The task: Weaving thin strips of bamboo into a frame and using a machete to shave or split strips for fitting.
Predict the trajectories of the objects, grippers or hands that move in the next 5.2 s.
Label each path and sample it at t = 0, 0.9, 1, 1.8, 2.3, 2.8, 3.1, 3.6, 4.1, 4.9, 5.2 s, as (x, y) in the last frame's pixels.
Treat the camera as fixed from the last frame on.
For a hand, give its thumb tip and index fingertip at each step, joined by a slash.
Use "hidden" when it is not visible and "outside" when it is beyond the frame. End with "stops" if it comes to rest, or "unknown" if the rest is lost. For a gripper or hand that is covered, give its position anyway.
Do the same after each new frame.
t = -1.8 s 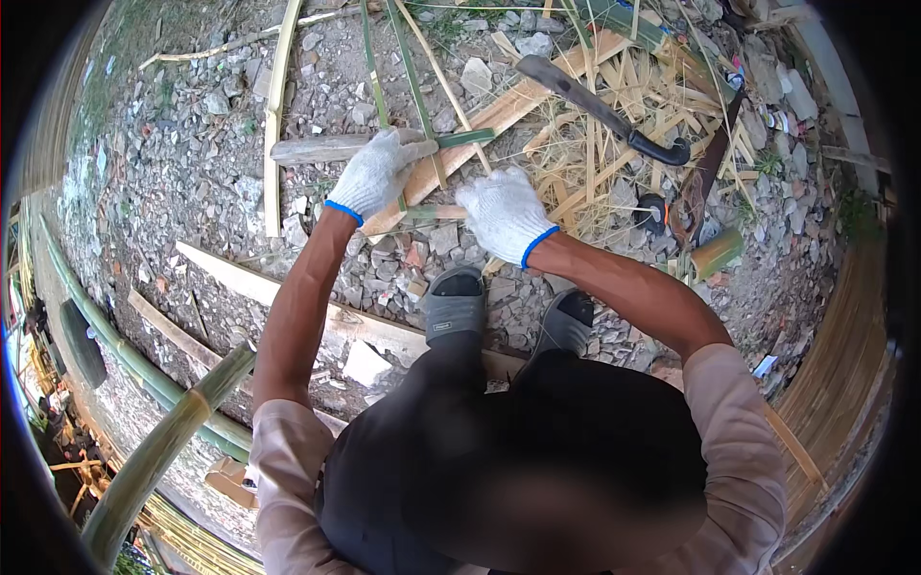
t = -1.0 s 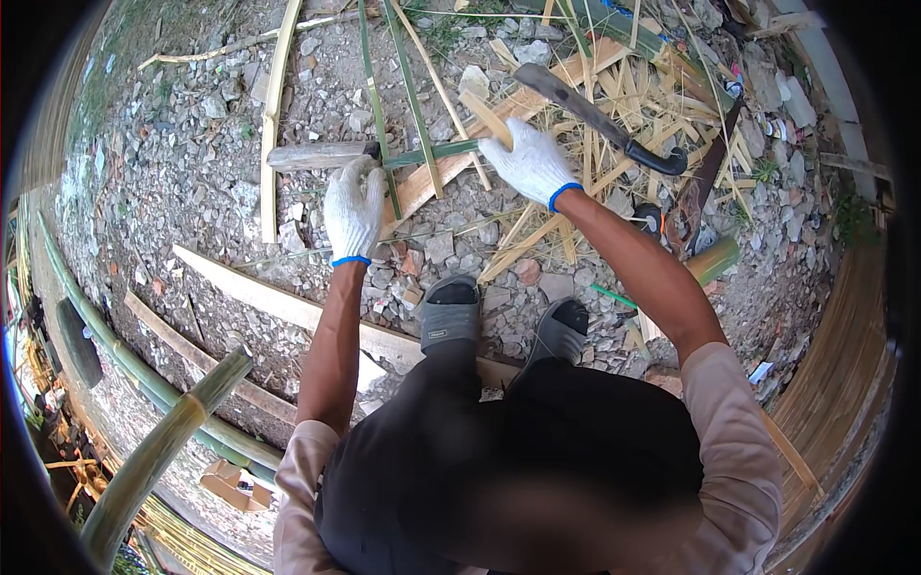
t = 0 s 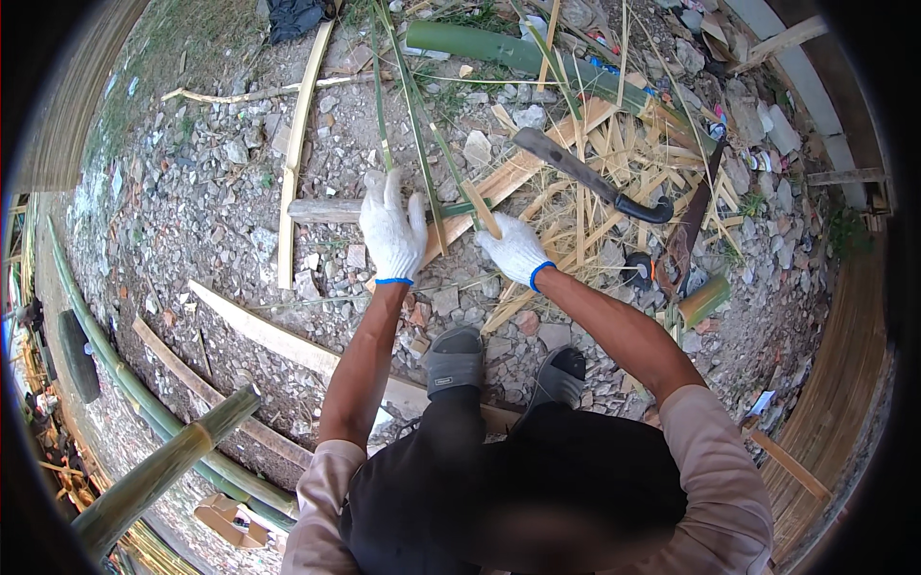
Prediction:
weathered grey wooden block: (340, 211) (283, 242) (285, 253) stops
short pale bamboo slat: (482, 210) (486, 212) (491, 212) (497, 228) (490, 230) (498, 220) (476, 216) (483, 210) (488, 207) (493, 199) (492, 199)
long wide pale bamboo slat: (295, 147) (295, 147) (295, 147) (300, 95) (215, 165) (232, 168) stops
thin green bamboo strip with pale patch: (384, 141) (384, 141) (384, 141) (384, 141) (384, 141) (384, 141) (372, 150) (361, 165) stops
thin green bamboo strip with pale underside: (414, 122) (414, 122) (414, 122) (414, 122) (414, 122) (414, 122) (414, 122) (414, 122) (414, 122) (390, 126) (392, 128)
left hand: (422, 196)/(398, 167) (267, 195)/(246, 206) (291, 170)/(263, 168) (352, 95)/(367, 59) (236, 137)/(233, 114) (374, 175)/(366, 170) (391, 193)/(388, 189) (382, 204)/(383, 197) (420, 179)/(404, 174) (421, 175)/(424, 181) (422, 178)/(425, 183)
right hand: (477, 235)/(486, 233) (479, 234)/(485, 237) (486, 233)/(490, 236) (488, 245)/(493, 247) (481, 248)/(486, 251) (490, 241)/(493, 240) (476, 236)/(480, 238) (478, 232)/(482, 238) (478, 227)/(487, 234) (481, 206)/(492, 208) (480, 206)/(492, 211)

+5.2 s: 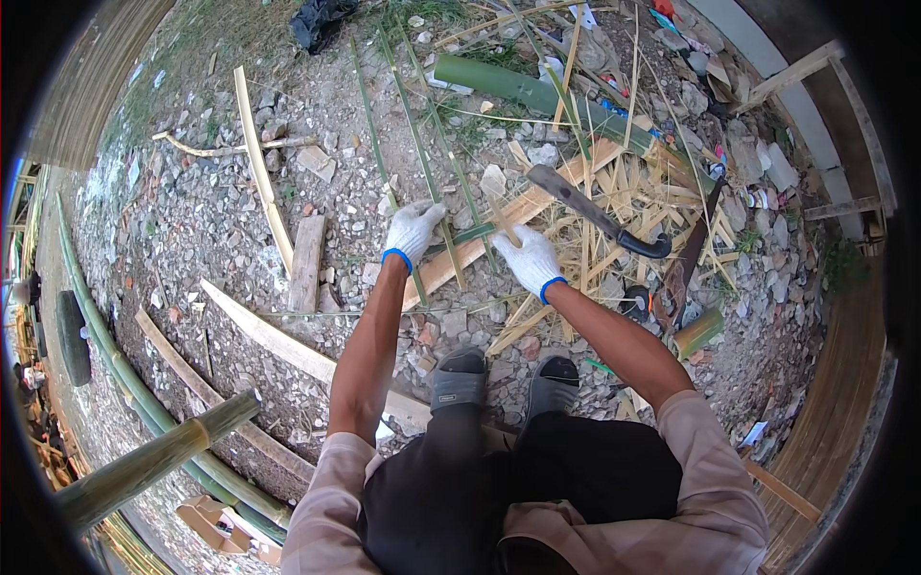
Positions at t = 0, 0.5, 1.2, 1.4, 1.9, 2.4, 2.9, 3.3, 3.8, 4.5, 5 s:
short pale bamboo slat: (507, 230) (483, 219) (465, 243) (469, 254) (477, 268) (511, 236) (508, 250) (513, 250) (510, 247) (488, 249) (496, 284)
thin green bamboo strip with pale underside: (420, 155) (418, 158) (417, 159) (420, 161) (422, 166) (424, 171) (423, 169) (432, 169) (435, 171) (435, 171) (420, 173)
left hand: (443, 206)/(444, 210) (436, 209)/(440, 213) (434, 207)/(435, 212) (435, 207)/(435, 212) (438, 214)/(438, 216) (438, 211)/(439, 215) (440, 210)/(442, 213) (425, 223)/(420, 221) (424, 301)/(418, 285) (422, 250)/(415, 246) (448, 217)/(430, 222)
right hand: (496, 236)/(506, 242) (490, 228)/(493, 217) (482, 248)/(476, 235) (485, 260)/(479, 248) (491, 277)/(483, 258) (506, 256)/(515, 260) (496, 272)/(504, 276) (503, 268)/(505, 268) (504, 266)/(504, 264) (483, 262)/(494, 264) (490, 300)/(498, 311)

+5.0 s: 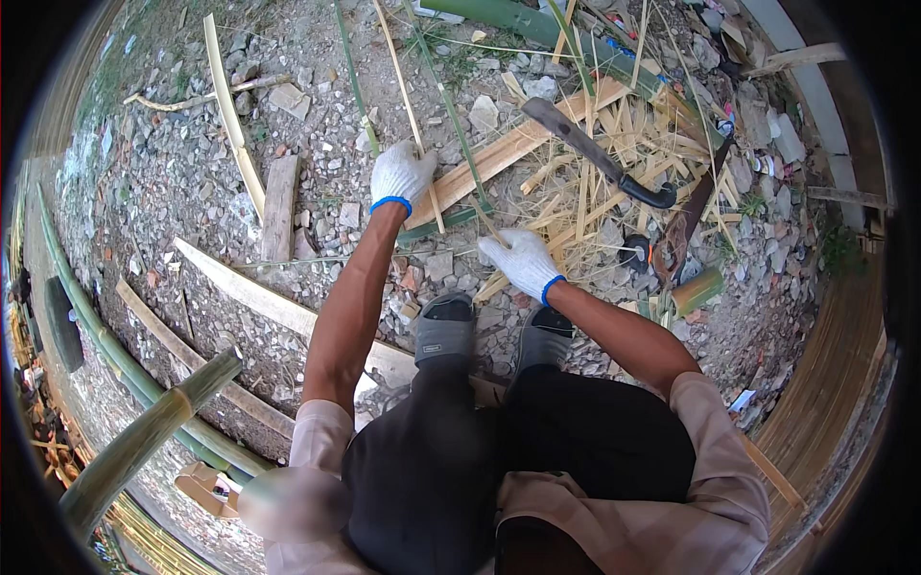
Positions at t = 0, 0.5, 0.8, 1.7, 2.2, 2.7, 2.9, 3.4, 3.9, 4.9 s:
short pale bamboo slat: (489, 224) (513, 199) (647, 180) (556, 160) (526, 137) (490, 115) (485, 115) (454, 125) (449, 130) (452, 139)
left hand: (437, 151)/(418, 157) (433, 154)/(436, 158) (443, 153)/(424, 141) (437, 184)/(424, 149) (443, 226)/(431, 142) (445, 222)/(428, 145) (448, 230)/(431, 144) stops
right hand: (482, 241)/(490, 253) (510, 229)/(521, 202) (673, 195)/(641, 171) (576, 174)/(574, 165) (536, 154)/(527, 144) (508, 122)/(492, 108) (502, 119)/(486, 112) (486, 121)/(466, 117) (479, 119)/(464, 115) (487, 123)/(476, 119)

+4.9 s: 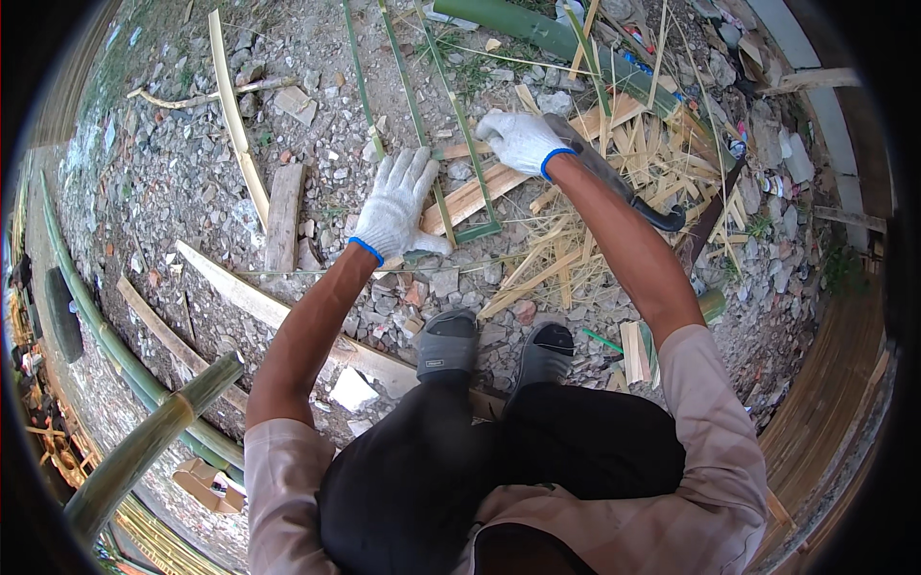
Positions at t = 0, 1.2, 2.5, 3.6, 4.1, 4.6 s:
short pale bamboo slat: (455, 151) (437, 159) (425, 164) (441, 171) stops
right hand: (492, 136)/(480, 131) (442, 154)/(433, 144) (426, 163)/(428, 158) (490, 108)/(488, 89) (523, 110)/(526, 109) (554, 78)/(547, 49)

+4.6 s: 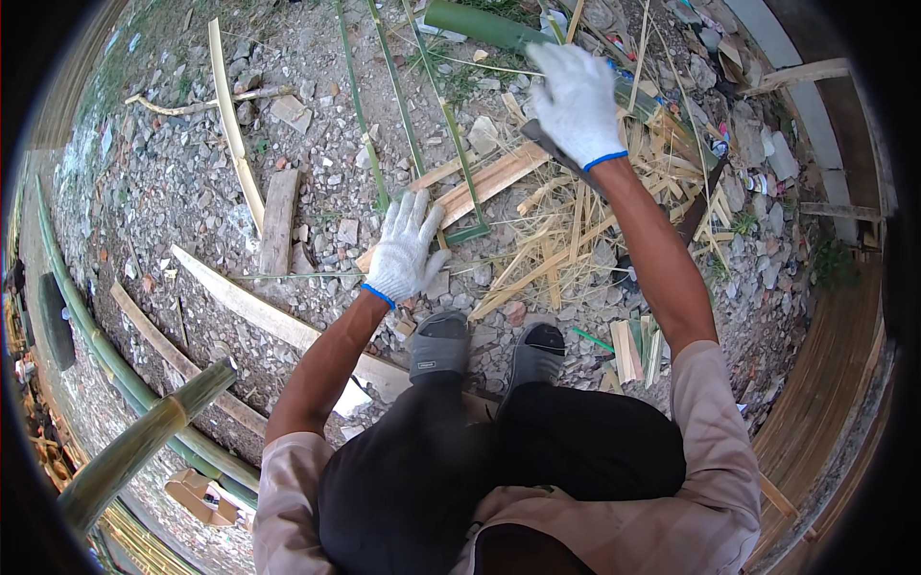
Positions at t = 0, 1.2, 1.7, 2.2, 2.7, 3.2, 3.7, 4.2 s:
short pale bamboo slat: (435, 175) (431, 194) (434, 194) (435, 196) (435, 196) (435, 196) (428, 196) (426, 199)
left hand: (442, 254)/(436, 205) (442, 254)/(437, 205) (442, 254)/(436, 207) (442, 254)/(437, 207) (441, 254)/(436, 206) (414, 248)/(378, 194) (429, 266)/(407, 192) (431, 260)/(411, 194)
right hand: (537, 85)/(531, 58) (454, 193)/(442, 183) (481, 188)/(478, 170) (466, 204)/(476, 176) (469, 191)/(476, 181) (468, 191)/(476, 179) (465, 242)/(446, 186) (461, 249)/(441, 196)

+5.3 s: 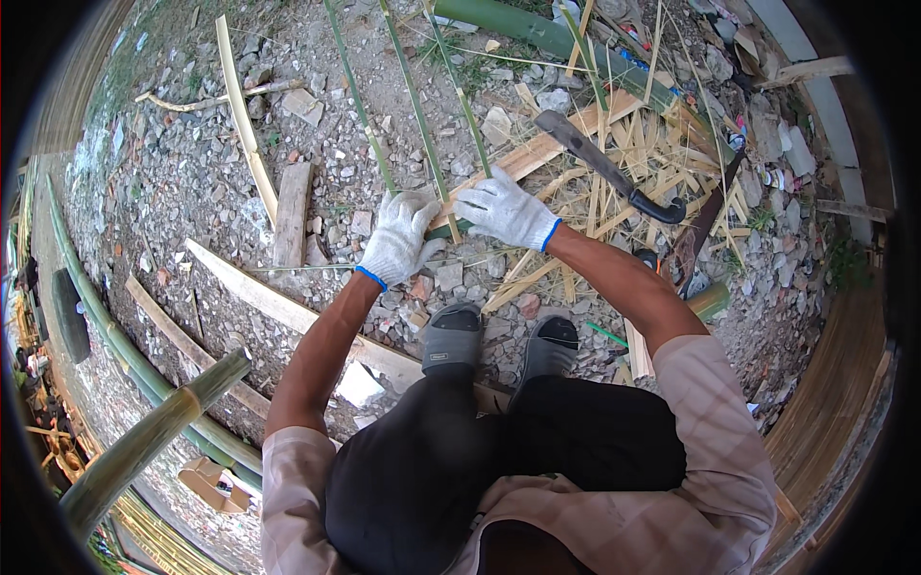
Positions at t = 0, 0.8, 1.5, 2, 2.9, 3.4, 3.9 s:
left hand: (440, 245)/(437, 204) (408, 258)/(398, 243) (428, 260)/(403, 242) (420, 252)/(406, 240) (410, 260)/(403, 234) stops
right hand: (475, 232)/(456, 208) (497, 231)/(498, 203) (494, 233)/(498, 197) (495, 224)/(495, 190) (499, 224)/(495, 197) (498, 216)/(492, 193) (498, 222)/(497, 202)

